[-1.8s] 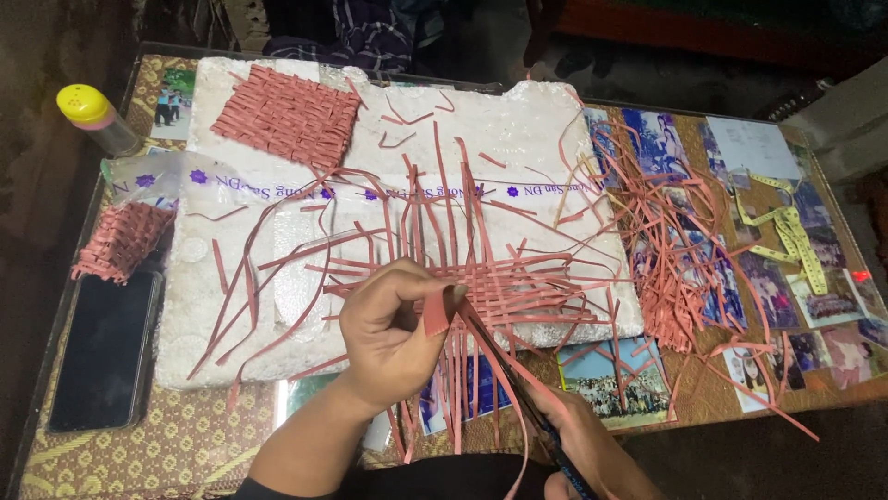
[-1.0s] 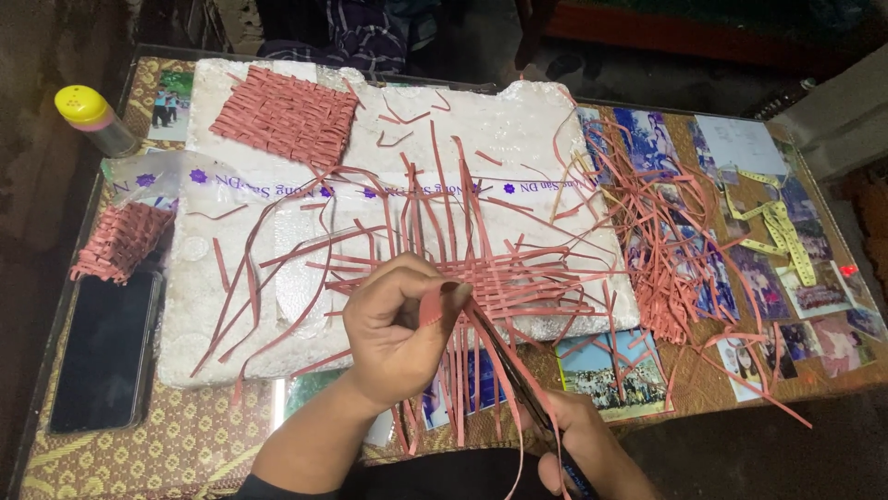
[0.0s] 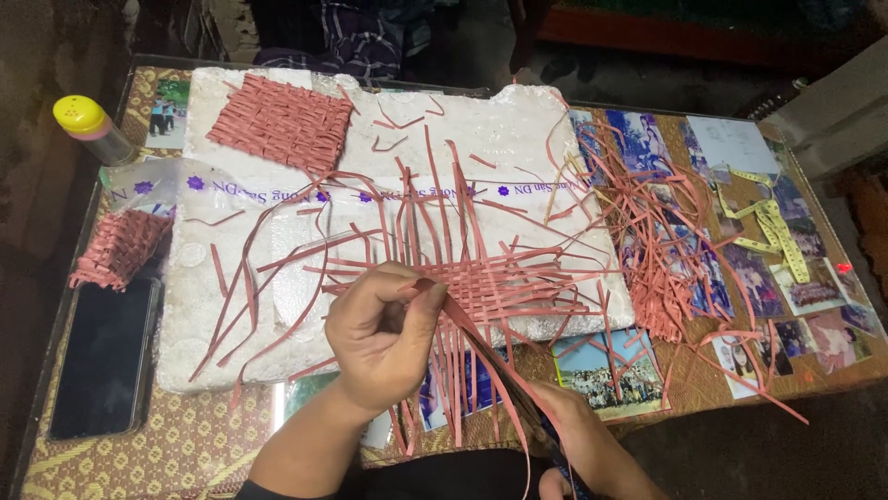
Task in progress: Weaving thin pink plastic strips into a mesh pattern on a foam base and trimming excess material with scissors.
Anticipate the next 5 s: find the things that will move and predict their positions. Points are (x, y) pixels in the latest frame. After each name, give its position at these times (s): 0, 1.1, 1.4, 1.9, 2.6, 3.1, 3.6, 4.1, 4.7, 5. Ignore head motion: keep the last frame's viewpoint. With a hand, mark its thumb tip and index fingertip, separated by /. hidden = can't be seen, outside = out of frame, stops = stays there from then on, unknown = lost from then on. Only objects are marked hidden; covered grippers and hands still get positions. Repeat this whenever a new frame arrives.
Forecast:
black-handled scissors: (533, 414) (526, 417) (538, 418) (536, 418) (538, 414) (536, 405) (540, 403) (547, 388) stops
pink plastic strip: (469, 331) (472, 340) (491, 346) (494, 354) (504, 361) (509, 378) (518, 375) (532, 354) (528, 358) (526, 360)
left hand: (436, 292)/(427, 297) (409, 282)/(392, 268) (439, 290)/(426, 280) (442, 293)/(431, 285) (438, 303)/(438, 294) (456, 302)/(451, 296) (459, 291)/(453, 285) (468, 279)/(468, 262) (467, 284)/(465, 267) (469, 289)/(469, 272)
right hand: (520, 459)/(520, 373) (504, 461)/(495, 401) (515, 439)/(504, 375) (512, 461)/(496, 391) (512, 468)/(504, 389) (516, 459)/(500, 372) (511, 447)/(502, 373) (529, 444)/(514, 372) (521, 429)/(507, 357) (520, 412)/(504, 377)

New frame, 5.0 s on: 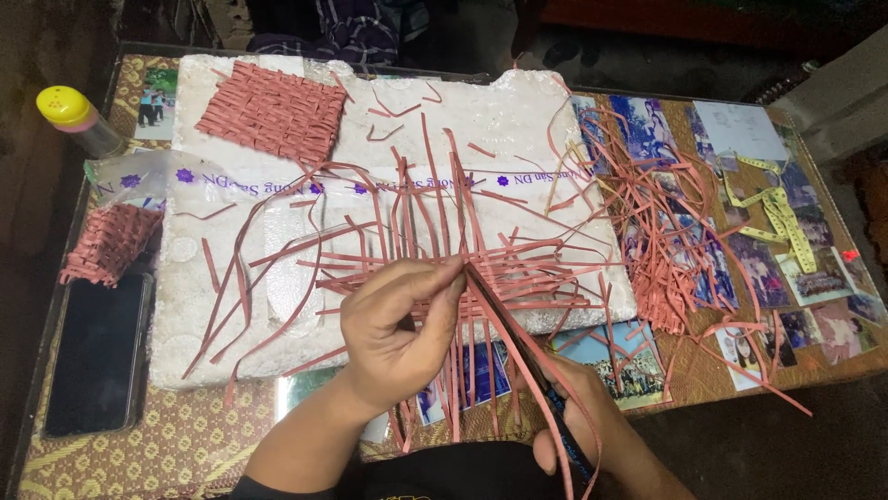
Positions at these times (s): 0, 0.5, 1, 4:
black-handled scissors: (544, 386) (547, 389) (544, 408) (606, 363)
pink plastic strip: (520, 361) (523, 374) (524, 398) hidden
left hand: (461, 288)/(460, 270) (464, 297)/(460, 279) (480, 326)/(500, 305) (148, 423)/(121, 420)
right hand: (517, 410)/(500, 374) (527, 421)/(511, 372) (518, 385)/(528, 422) (594, 385)/(578, 397)

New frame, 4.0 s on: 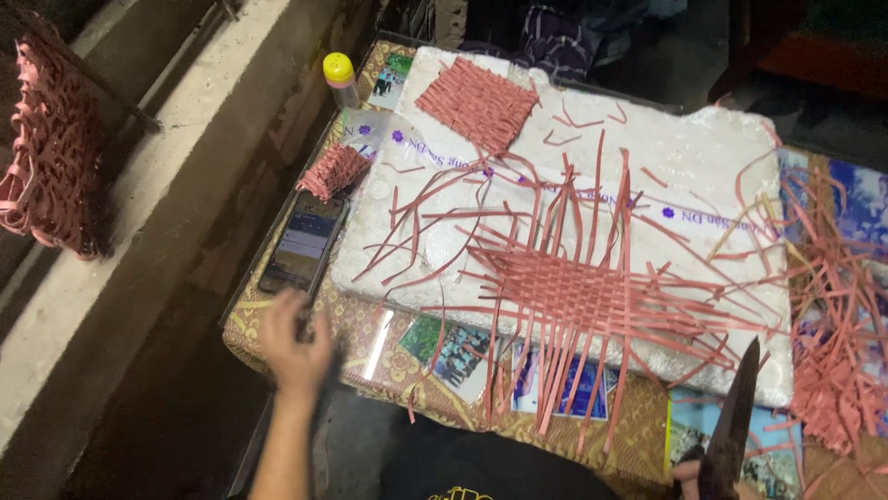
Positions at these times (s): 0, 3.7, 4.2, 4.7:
black-handled scissors: (724, 451) (675, 333) stops
long wide pink plastic strip: hidden outside (767, 262) (528, 247)
right hand: (702, 465)/(676, 470) outside unknown

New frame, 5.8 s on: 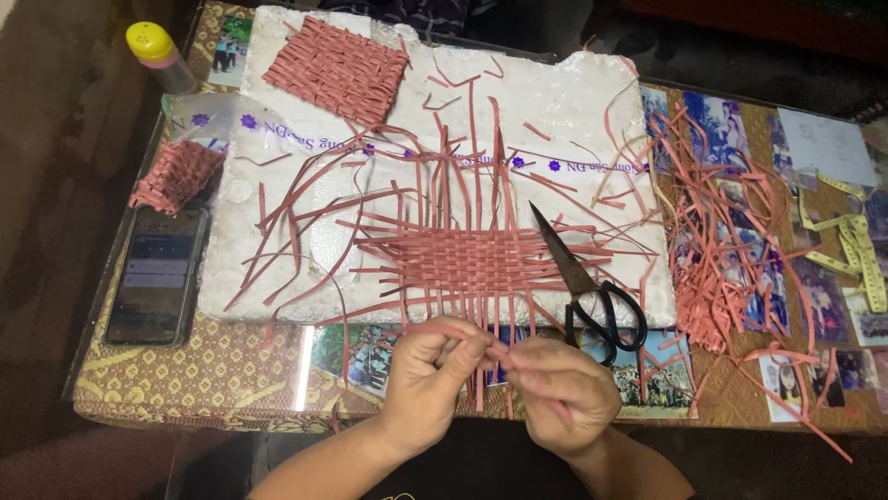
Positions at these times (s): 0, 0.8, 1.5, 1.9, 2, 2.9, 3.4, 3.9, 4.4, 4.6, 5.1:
black-handled scissors: (583, 285) (579, 285) (582, 302) (609, 336) (595, 359) (526, 352) (526, 347) (528, 349) stops
long wide pink plastic strip: (497, 356) (304, 268) (308, 102) (548, 72) (535, 190) (589, 235) (612, 244) (632, 245) (620, 259) (631, 176) (619, 229)
left hand: (483, 345)/(492, 344) (419, 219)/(434, 218) (398, 167)/(395, 139) (397, 153)/(394, 127) (407, 158)/(408, 137) (484, 208)/(482, 203) (486, 212)/(484, 204) (489, 212)/(490, 204) (485, 209)/(481, 218) (483, 206)/(470, 222) (485, 210)/(471, 227)
right hand: (507, 378)/(519, 378) (600, 343)/(615, 320) (596, 352)/(610, 322) (594, 385)/(604, 352) (576, 416)/(581, 368) (553, 416)/(509, 357) (550, 410)/(503, 349) (558, 399)/(508, 368) (529, 356)/(518, 374) (533, 359)/(519, 374) (530, 367)/(522, 375)

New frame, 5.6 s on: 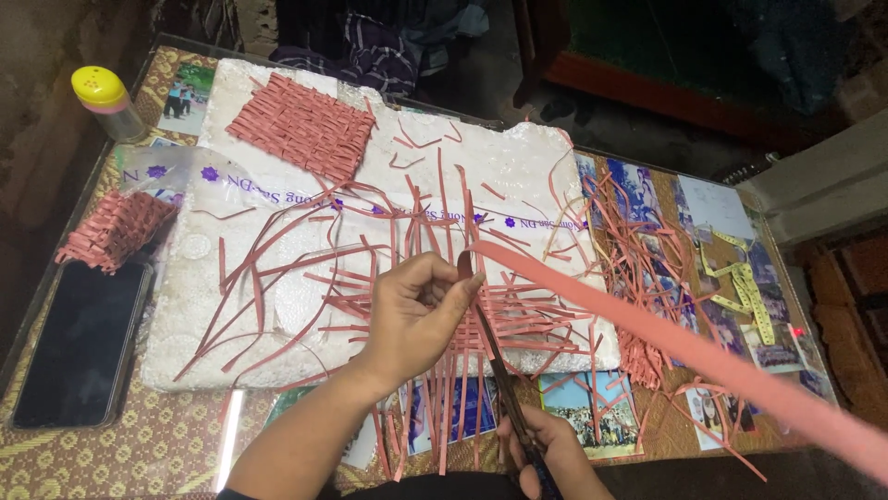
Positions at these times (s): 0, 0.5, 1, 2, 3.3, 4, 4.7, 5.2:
black-handled scissors: (511, 406) (501, 409) (511, 407) (510, 404) (529, 410) (528, 412) (523, 413) (521, 410)
long wide pink plastic strip: (597, 303) (528, 321) (547, 332) (574, 308) (474, 276) (443, 340) (433, 194) (438, 211)
left hand: (478, 283)/(465, 298) (443, 273)/(449, 275) (462, 286)/(463, 297) (462, 285)/(459, 300) (488, 285)/(475, 298) (490, 298)/(482, 304) (471, 277)/(455, 296) (479, 294)/(458, 317)
right hand: (512, 417)/(494, 432) (511, 422)/(501, 441) (508, 416)/(510, 431) (507, 401)/(505, 432) (530, 424)/(508, 426) (531, 399)/(517, 386) (528, 449)/(511, 409) (531, 391)/(511, 371)

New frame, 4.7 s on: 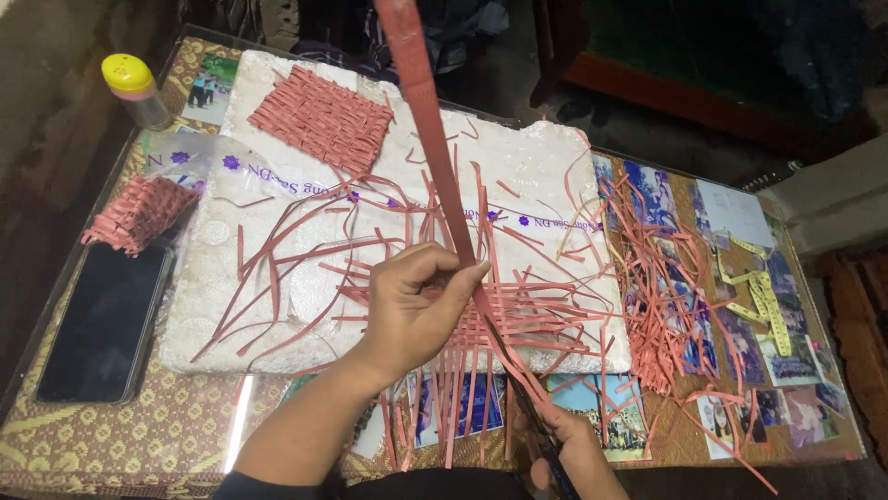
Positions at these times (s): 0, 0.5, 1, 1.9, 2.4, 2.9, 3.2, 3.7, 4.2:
black-handled scissors: (529, 411) (527, 408) (523, 406) (533, 435) (527, 430) (534, 434) (542, 433) stops
long wide pink plastic strip: (447, 187) (451, 204) (449, 201) (461, 237) (453, 253) (440, 256) (461, 273) (474, 295) (478, 298)
left hand: (482, 271)/(465, 289) (490, 287)/(468, 310) (490, 281)/(471, 303) (501, 298)/(480, 320) (509, 308)/(489, 327) (469, 294)/(453, 304) (478, 296)/(455, 310) (485, 303)/(471, 312) (487, 302)/(473, 310)
right hand: (533, 447)/(518, 406) (538, 389)/(518, 369) (535, 395)/(516, 380) (540, 443)/(505, 446) (517, 435)/(514, 449) (543, 421)/(519, 404) (536, 413)/(511, 396) (524, 432)/(508, 415) (536, 470)/(516, 427)

